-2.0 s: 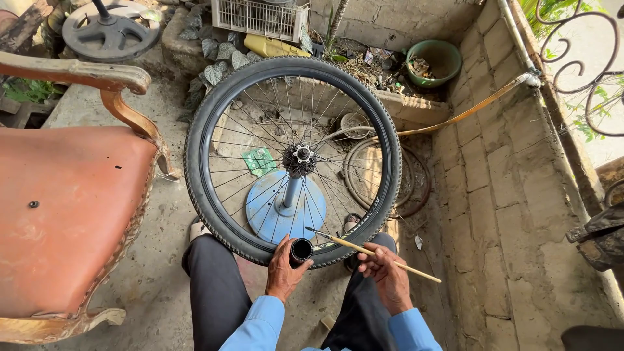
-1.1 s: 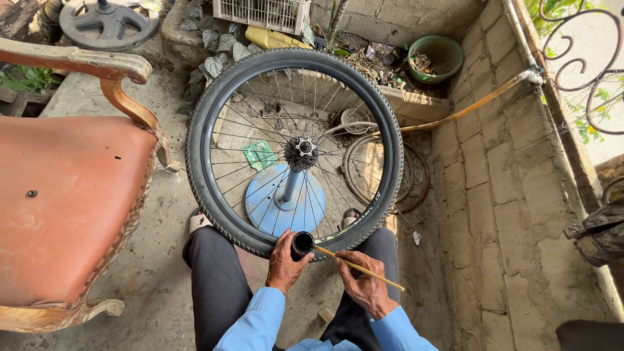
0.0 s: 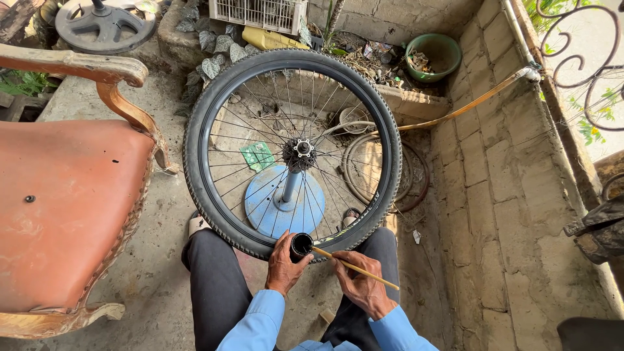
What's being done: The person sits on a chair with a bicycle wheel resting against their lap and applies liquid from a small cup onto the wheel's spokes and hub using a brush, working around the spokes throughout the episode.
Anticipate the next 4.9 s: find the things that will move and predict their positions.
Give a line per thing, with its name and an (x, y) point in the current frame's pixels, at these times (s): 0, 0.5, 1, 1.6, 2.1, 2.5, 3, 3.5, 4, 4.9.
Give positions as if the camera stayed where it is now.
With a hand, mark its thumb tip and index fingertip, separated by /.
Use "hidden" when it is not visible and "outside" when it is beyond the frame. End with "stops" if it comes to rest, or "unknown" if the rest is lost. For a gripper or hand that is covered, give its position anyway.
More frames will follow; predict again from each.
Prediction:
wooden-handled paintbrush: (352, 267) (414, 270) (379, 227) (372, 226) (370, 227) (374, 226) (372, 227) (373, 223) (375, 214) (372, 210)
small black cup: (300, 247) (325, 260) (325, 265) (327, 267) stops
left hand: (314, 253)/(296, 228) (339, 266)/(320, 241) (338, 271)/(319, 247) (339, 274)/(321, 250) (340, 272)/(321, 248) (340, 271)/(320, 248) (340, 270)/(319, 246) (340, 273)/(320, 248) stops
right hand: (331, 260)/(331, 254) (400, 260)/(396, 251) (367, 216)/(366, 209) (362, 214)/(362, 207) (360, 217)/(361, 209) (363, 215)/(365, 207) (361, 216)/(360, 209) (362, 213)/(361, 206) (363, 204)/(362, 200) (360, 200)/(359, 195)

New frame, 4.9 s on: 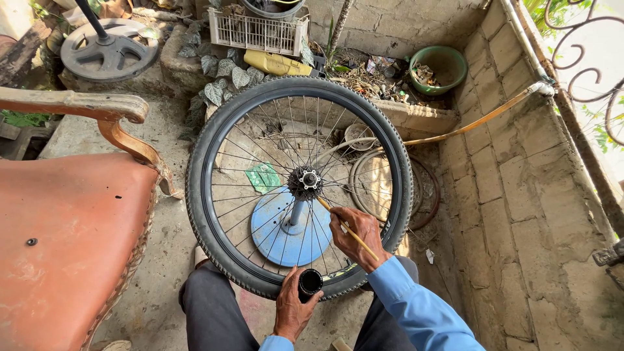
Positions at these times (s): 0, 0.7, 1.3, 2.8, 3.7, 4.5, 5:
right hand: (333, 217)/(332, 211) (331, 219)/(330, 214) (334, 221)/(333, 214) (341, 219)/(339, 213) (337, 230)/(337, 225) (339, 225)/(337, 221) (331, 216)/(331, 210)

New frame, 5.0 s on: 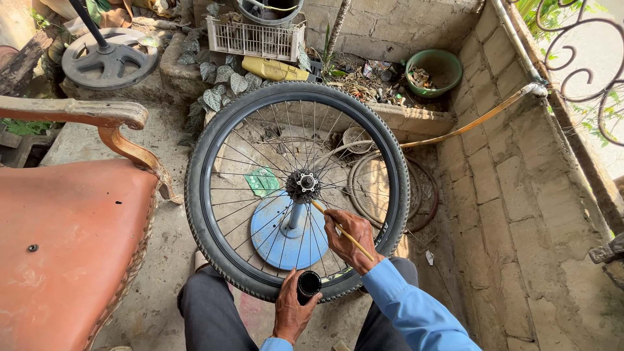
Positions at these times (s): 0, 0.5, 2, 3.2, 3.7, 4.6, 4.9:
wooden-handled paintbrush: (341, 229) (338, 228) (351, 232) (355, 222) (350, 227) (338, 226) (338, 228)
right hand: (326, 218)/(327, 213) (324, 217)/(325, 211) (340, 225)/(339, 221) (345, 214)/(343, 208) (340, 220)/(338, 214) (327, 220)/(326, 216) (324, 219)/(324, 214)

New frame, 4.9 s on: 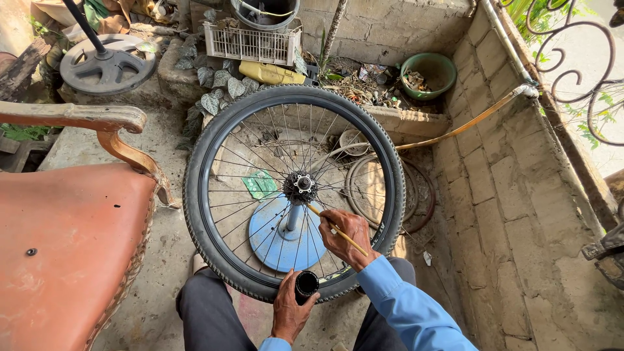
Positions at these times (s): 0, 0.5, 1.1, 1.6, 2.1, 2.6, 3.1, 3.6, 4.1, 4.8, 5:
wooden-handled paintbrush: (336, 229) (337, 227) (336, 226) (331, 220) (344, 221) (382, 294) (370, 322) (400, 304) (363, 232) (344, 235) (341, 243)
right hand: (323, 221)/(322, 216) (324, 218)/(324, 214) (322, 218)/(322, 215) (319, 211)/(320, 214) (333, 217)/(332, 214) (352, 270)/(359, 273) outside/(386, 331) (387, 316)/(386, 301) (345, 221)/(342, 214) (332, 227)/(331, 221) (328, 235)/(326, 230)

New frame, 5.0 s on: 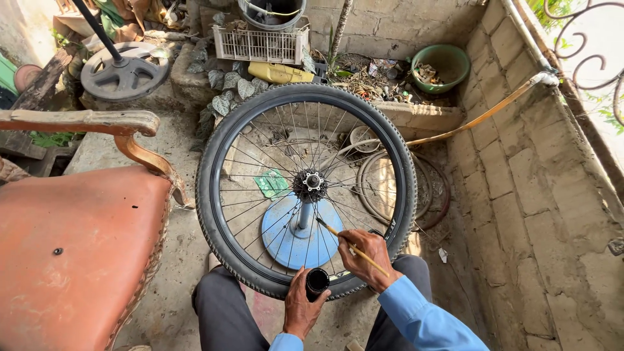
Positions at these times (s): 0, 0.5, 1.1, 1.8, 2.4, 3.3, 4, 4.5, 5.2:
wooden-handled paintbrush: (353, 248) (349, 241) (361, 233) (365, 234) (375, 218) (376, 215) (369, 198) (367, 201) (390, 217)
right hand: (340, 239)/(338, 235) (336, 234)/(335, 228) (351, 225)/(351, 220) (354, 226)/(354, 222) (367, 208)/(367, 202) (366, 206)/(366, 201) (359, 189)/(360, 183) (356, 194)/(356, 187) (378, 209)/(376, 203)

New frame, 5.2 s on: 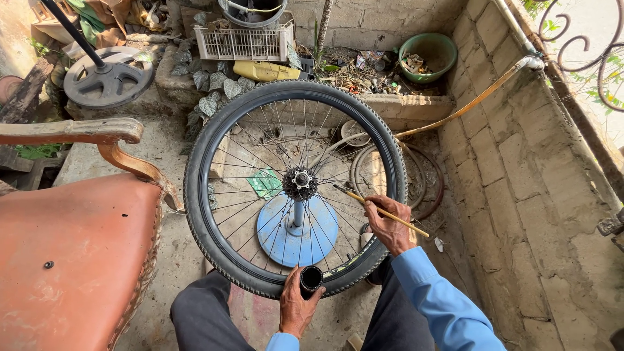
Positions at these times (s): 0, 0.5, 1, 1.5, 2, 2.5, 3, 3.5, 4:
wooden-handled paintbrush: (380, 211) (379, 209) (377, 203) (363, 196) (365, 190) (373, 188) (370, 191) (373, 195) (376, 211)
right hand: (368, 203)/(366, 197) (368, 199)/(367, 194) (367, 193)/(367, 187) (352, 186)/(351, 180) (354, 183)/(354, 177) (362, 178)/(363, 172) (359, 182)/(361, 176) (362, 185)/(362, 180) (366, 201)/(366, 196)

